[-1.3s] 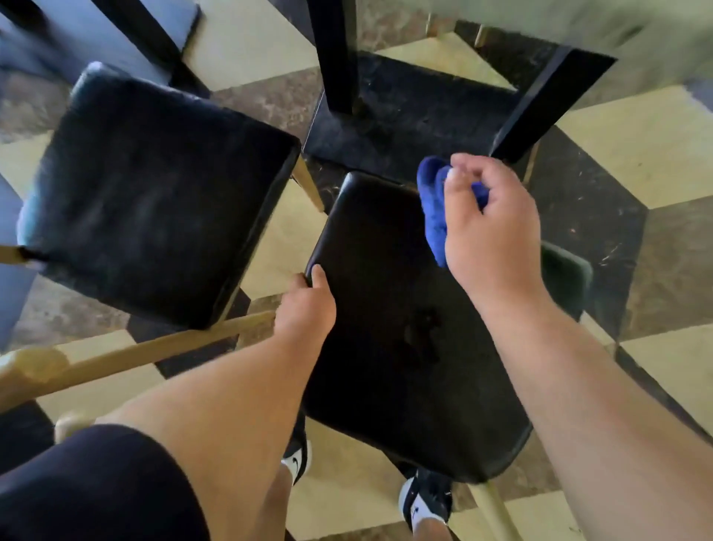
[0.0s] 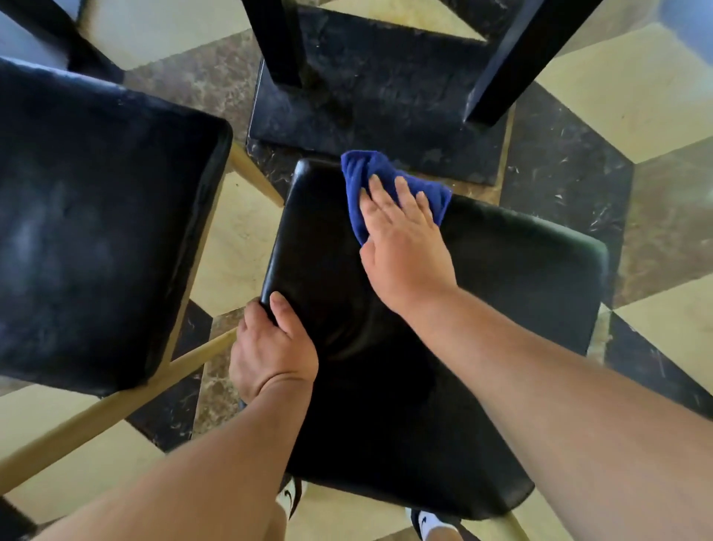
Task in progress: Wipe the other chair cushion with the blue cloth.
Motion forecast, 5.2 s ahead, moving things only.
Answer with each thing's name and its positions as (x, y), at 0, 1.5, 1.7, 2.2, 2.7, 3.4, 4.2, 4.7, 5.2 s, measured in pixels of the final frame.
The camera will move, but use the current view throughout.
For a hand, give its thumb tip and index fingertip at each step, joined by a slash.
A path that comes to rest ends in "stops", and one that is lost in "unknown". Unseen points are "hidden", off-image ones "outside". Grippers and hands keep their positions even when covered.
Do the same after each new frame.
blue cloth: (390, 192) (507, 239) (405, 289) (410, 349) (388, 379) (466, 301) (527, 304) (465, 291) (355, 412)
wooden chair with black cushion: (429, 340) (426, 339) (428, 339) (428, 336) (431, 329) (419, 332) (409, 328) (433, 340) (436, 333)
left hand: (270, 293)/(270, 313) (273, 292)/(264, 309) (269, 293)/(261, 309) (269, 294)/(263, 311) (270, 294)/(262, 307) (271, 295)/(259, 307) (267, 295)/(256, 309) (276, 293)/(266, 308) (274, 289)/(271, 304)
right hand: (374, 234)/(370, 188) (491, 277)/(487, 233) (414, 359)/(388, 310) (435, 405)/(400, 361) (424, 421)/(384, 384) (487, 351)/(452, 315) (520, 380)/(491, 327) (470, 346)/(444, 303) (381, 488)/(342, 442)

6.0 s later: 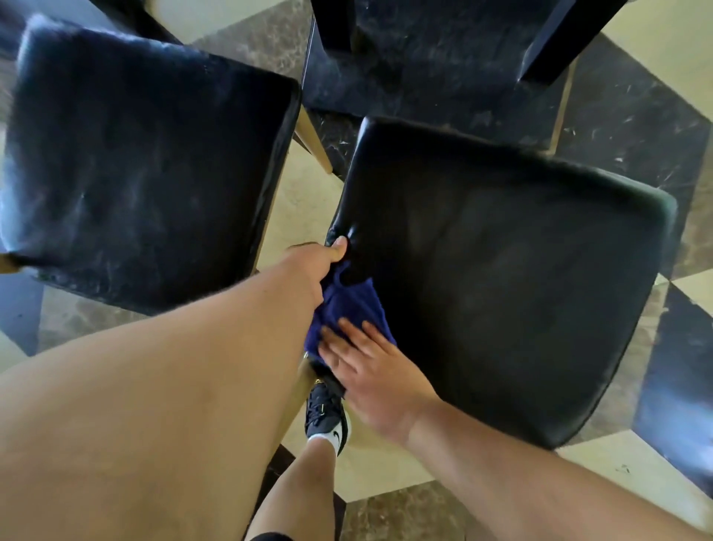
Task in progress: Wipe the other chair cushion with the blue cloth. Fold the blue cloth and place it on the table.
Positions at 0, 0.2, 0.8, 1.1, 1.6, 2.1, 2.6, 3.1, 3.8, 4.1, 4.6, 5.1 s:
blue cloth: (350, 318) (340, 311) (506, 374) (502, 258) (456, 308) (493, 73) hidden hidden hidden hidden hidden hidden
wooden chair with black cushion: (490, 279) (489, 278) (472, 283) (471, 281) (471, 291) (479, 277) stops
left hand: (347, 237)/(335, 262) (348, 233)/(324, 263) (328, 237)/(326, 249) (327, 238)/(323, 250) (356, 252)/(324, 245) unknown
right hand: (345, 386)/(324, 340) (338, 345)/(308, 317) (561, 414)/(513, 392) (519, 315)/(499, 270) (473, 344)/(464, 342) unknown

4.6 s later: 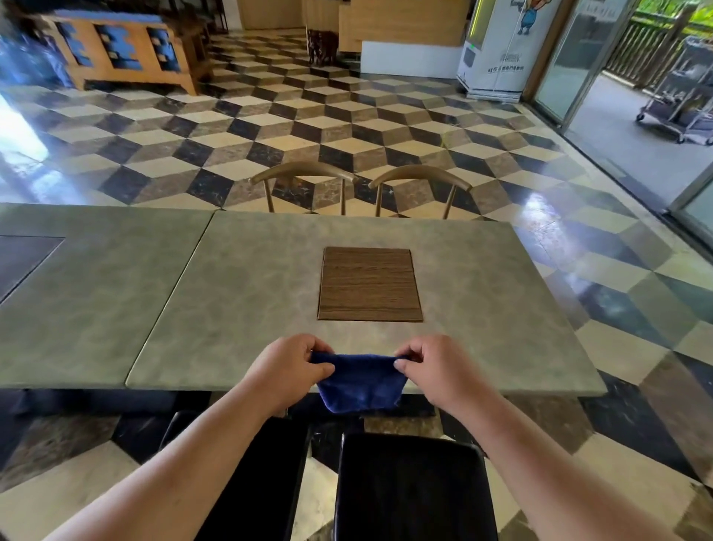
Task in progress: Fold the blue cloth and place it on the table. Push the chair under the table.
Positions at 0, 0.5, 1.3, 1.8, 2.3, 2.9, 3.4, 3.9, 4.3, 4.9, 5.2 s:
blue cloth: (360, 382) (366, 358) (361, 364) stops
wooden chair with black cushion: (414, 493) (414, 493) (414, 493) (414, 493) (414, 493) (414, 493) (414, 493) (414, 493) (414, 493) (414, 493) (415, 535)
wooden chair with black cushion: (247, 485) (247, 485) (247, 485) (247, 485) (220, 503) (222, 496) (223, 432) (225, 428) (236, 421) stops
left hand: (328, 368)/(331, 356) (342, 332)/(328, 316) (244, 403)/(228, 347) outside/(94, 496) outside outside (100, 471)/(112, 467) (113, 462)/(127, 455) (155, 497)/(178, 445) outside outside
right hand: (396, 363)/(394, 362) (409, 333)/(413, 315) (296, 404)/(320, 341) outside/(217, 472) outside outside (231, 477)/(219, 475) (220, 475)/(223, 458) (209, 495)/(229, 437) outside outside

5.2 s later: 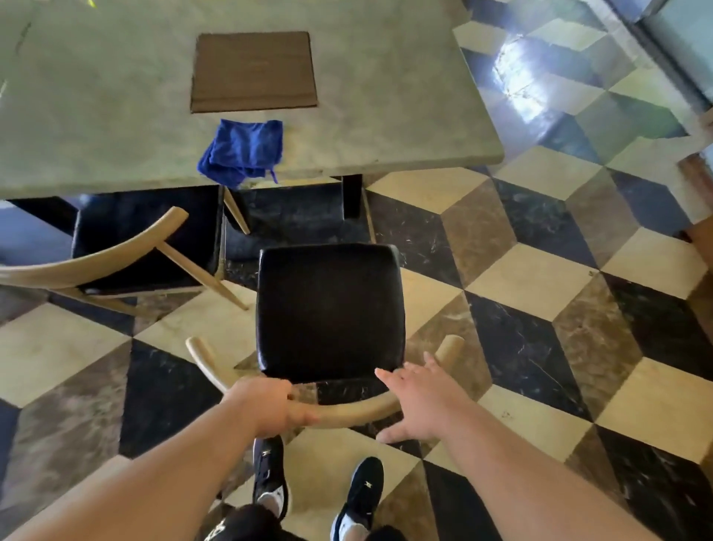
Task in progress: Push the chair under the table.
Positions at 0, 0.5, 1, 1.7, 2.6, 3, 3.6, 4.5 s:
wooden chair with black cushion: (331, 315) (329, 314) (320, 258) (319, 246) (312, 243) (319, 243) (318, 242) hidden
wooden chair with black cushion: (147, 238) (147, 238) (147, 238) (147, 238) (136, 252) (136, 250) (136, 250) hidden
left hand: (325, 420)/(299, 395) (259, 404)/(271, 394) (242, 282)/(254, 275) (251, 228)/(261, 223) (152, 242)/(153, 227) (154, 234)/(155, 217) (174, 236)/(164, 215) outside
right hand: (376, 435)/(378, 373) (383, 400)/(370, 397) (358, 286)/(356, 276) (356, 221)/(349, 219) (240, 249)/(237, 222) (268, 254)/(253, 225) (260, 252)/(263, 236) outside

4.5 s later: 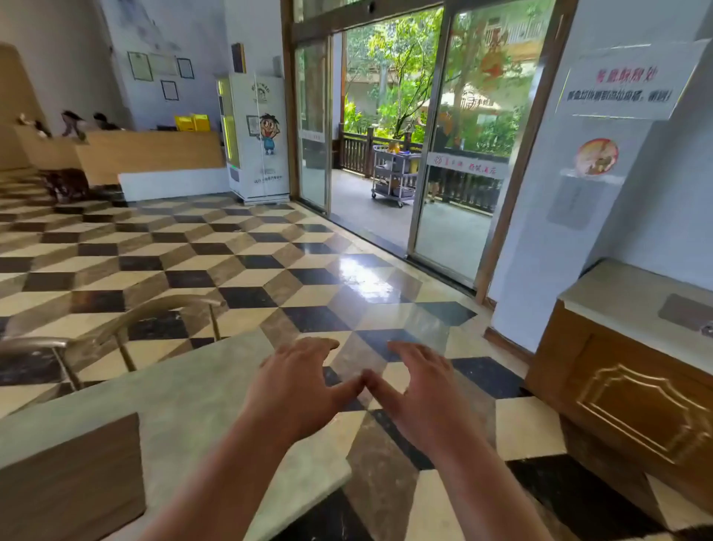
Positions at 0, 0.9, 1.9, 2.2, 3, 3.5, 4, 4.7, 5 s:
left hand: (375, 375)/(338, 339) (478, 206)/(450, 193) (393, 168)/(370, 160) (347, 167)/(327, 159) (271, 152)/(248, 144) (213, 152)/(184, 145) (149, 150)/(114, 148) (110, 181)/(103, 189) (137, 234)/(148, 251)
right hand: (361, 374)/(384, 340) (493, 201)/(496, 193) (393, 166)/(388, 158) (348, 164)/(346, 155) (272, 149)/(266, 142) (212, 148)/(202, 136) (147, 146)/(133, 136) (113, 176)/(81, 176) (132, 227)/(110, 233)

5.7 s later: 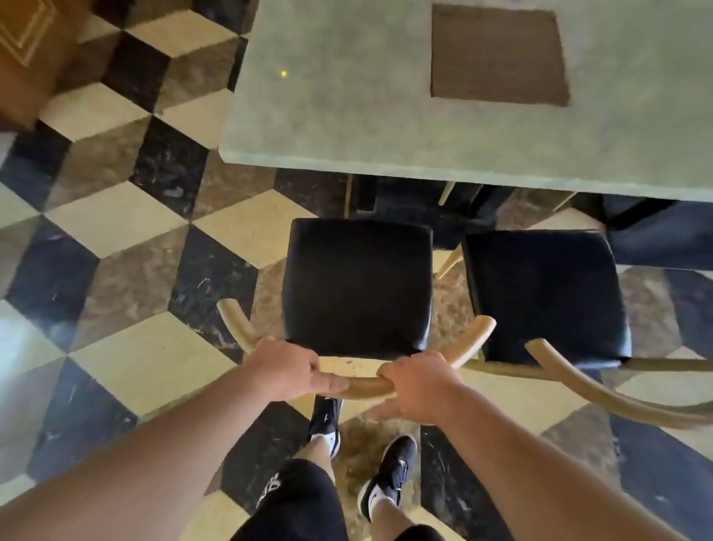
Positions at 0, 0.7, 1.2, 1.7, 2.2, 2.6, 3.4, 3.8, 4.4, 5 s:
wooden chair with black cushion: (356, 290) (356, 232) (369, 230) (377, 227) (377, 227) (377, 227) (377, 227) (377, 227) (372, 233) (369, 235)
wooden chair with black cushion: (546, 299) (546, 299) (546, 299) (546, 299) (546, 299) (549, 300) (536, 238) (539, 251) stops
left hand: (351, 389)/(310, 386) (298, 272)/(313, 275) (322, 245)/(334, 245) (407, 278)/(397, 235) outside/(662, 363) (617, 410)/(620, 387) (581, 246)/(593, 246) (581, 267)/(584, 233) (466, 241)/(461, 229) (457, 244)/(453, 230)
right hand: (370, 410)/(392, 384) (410, 284)/(397, 279) (418, 251)/(409, 246) (460, 269)/(461, 221) outside outside/(698, 398) (661, 266)/(657, 259) (648, 280)/(642, 272) (530, 247)/(533, 228) (520, 254)/(525, 239)

